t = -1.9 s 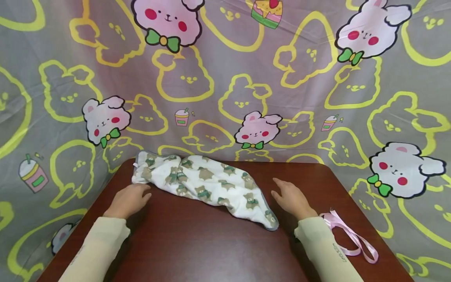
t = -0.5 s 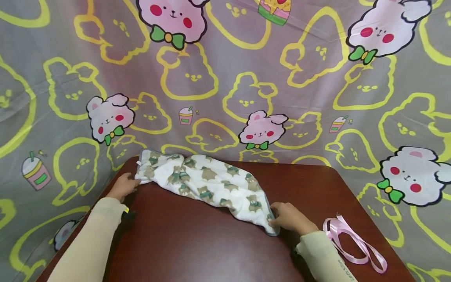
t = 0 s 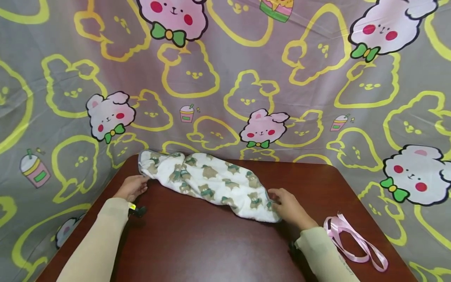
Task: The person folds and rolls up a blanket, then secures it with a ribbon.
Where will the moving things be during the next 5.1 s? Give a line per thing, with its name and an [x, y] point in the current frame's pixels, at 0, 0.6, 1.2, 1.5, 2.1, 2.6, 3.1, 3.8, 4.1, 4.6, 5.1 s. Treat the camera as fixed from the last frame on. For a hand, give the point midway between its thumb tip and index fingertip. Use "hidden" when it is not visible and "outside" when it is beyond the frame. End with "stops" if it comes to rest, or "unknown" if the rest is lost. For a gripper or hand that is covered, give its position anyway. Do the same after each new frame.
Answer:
white bear-print blanket: [209, 181] [211, 182] [212, 193] [211, 193] [210, 194] [205, 192] [206, 196] [207, 198] [208, 197] [211, 184] [211, 170]
left hand: [147, 178] [118, 160] [127, 165] [134, 177] [131, 204] [120, 181] [128, 215] [119, 226] [111, 207] [83, 168] [82, 135]
right hand: [271, 198] [301, 174] [312, 174] [304, 183] [299, 194] [308, 189] [302, 204] [307, 211] [316, 200] [333, 176] [339, 137]

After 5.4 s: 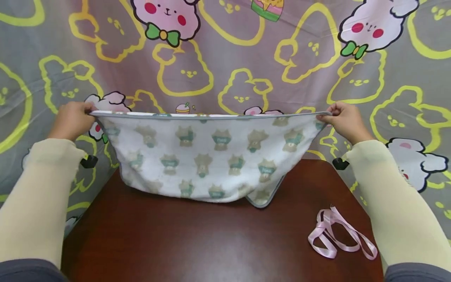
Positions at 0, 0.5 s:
white bear-print blanket: [208, 157] [212, 141]
left hand: [93, 114] [79, 104]
right hand: [324, 115] [347, 105]

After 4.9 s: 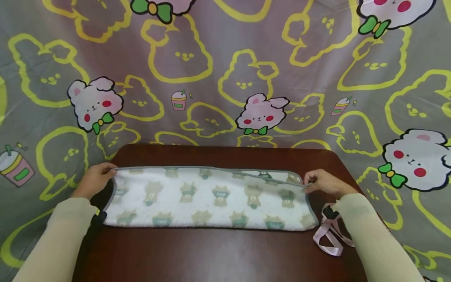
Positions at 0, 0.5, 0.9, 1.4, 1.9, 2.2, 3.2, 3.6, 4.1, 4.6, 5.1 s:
left hand: [118, 170] [106, 167] [129, 167] [131, 166] [127, 167] [126, 168] unknown
right hand: [304, 189] [307, 177] [293, 172] [292, 172] [293, 170] [292, 172] [294, 173] [296, 171] [295, 173] [295, 175] [297, 179]

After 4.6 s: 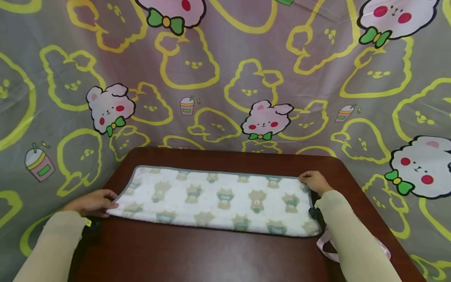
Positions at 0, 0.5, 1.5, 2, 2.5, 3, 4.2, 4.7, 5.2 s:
left hand: [116, 203] [118, 195] [123, 179] [125, 174] [127, 172] [142, 171] [270, 258] [284, 275] [294, 281]
right hand: [300, 179] [302, 183] [306, 201] [306, 208] [308, 219] [305, 214] [300, 206] [300, 207] [303, 210]

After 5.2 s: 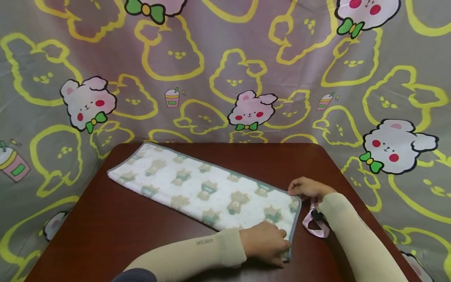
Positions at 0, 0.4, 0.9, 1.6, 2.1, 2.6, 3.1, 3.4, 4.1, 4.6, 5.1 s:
white bear-print blanket: [204, 194] [205, 194] [206, 193] [212, 194] [219, 194] [234, 199] [248, 204] [246, 195] [241, 209] [229, 193] [212, 188]
left hand: [284, 261] [283, 257] [280, 252] [291, 241] [297, 229] [319, 234] [340, 233] [326, 215] [253, 176] [201, 171] [172, 162]
right hand: [290, 195] [290, 196] [289, 194] [300, 189] [305, 177] [314, 167] [331, 157] [325, 146] [277, 125] [246, 121] [219, 123]

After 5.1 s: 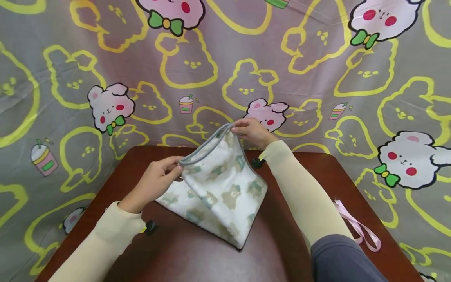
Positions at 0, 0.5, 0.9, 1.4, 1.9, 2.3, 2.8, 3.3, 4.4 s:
white bear-print blanket: [221, 192] [212, 189] [203, 190] [202, 199] [205, 197] [206, 196] [207, 196] [211, 196] [221, 197]
left hand: [185, 165] [170, 176] [161, 173] [156, 185] [151, 190] [154, 192] [158, 188] [166, 175] [192, 161]
right hand: [230, 129] [211, 133] [200, 140] [196, 150] [226, 170] [242, 181] [251, 190] [255, 200] [259, 228]

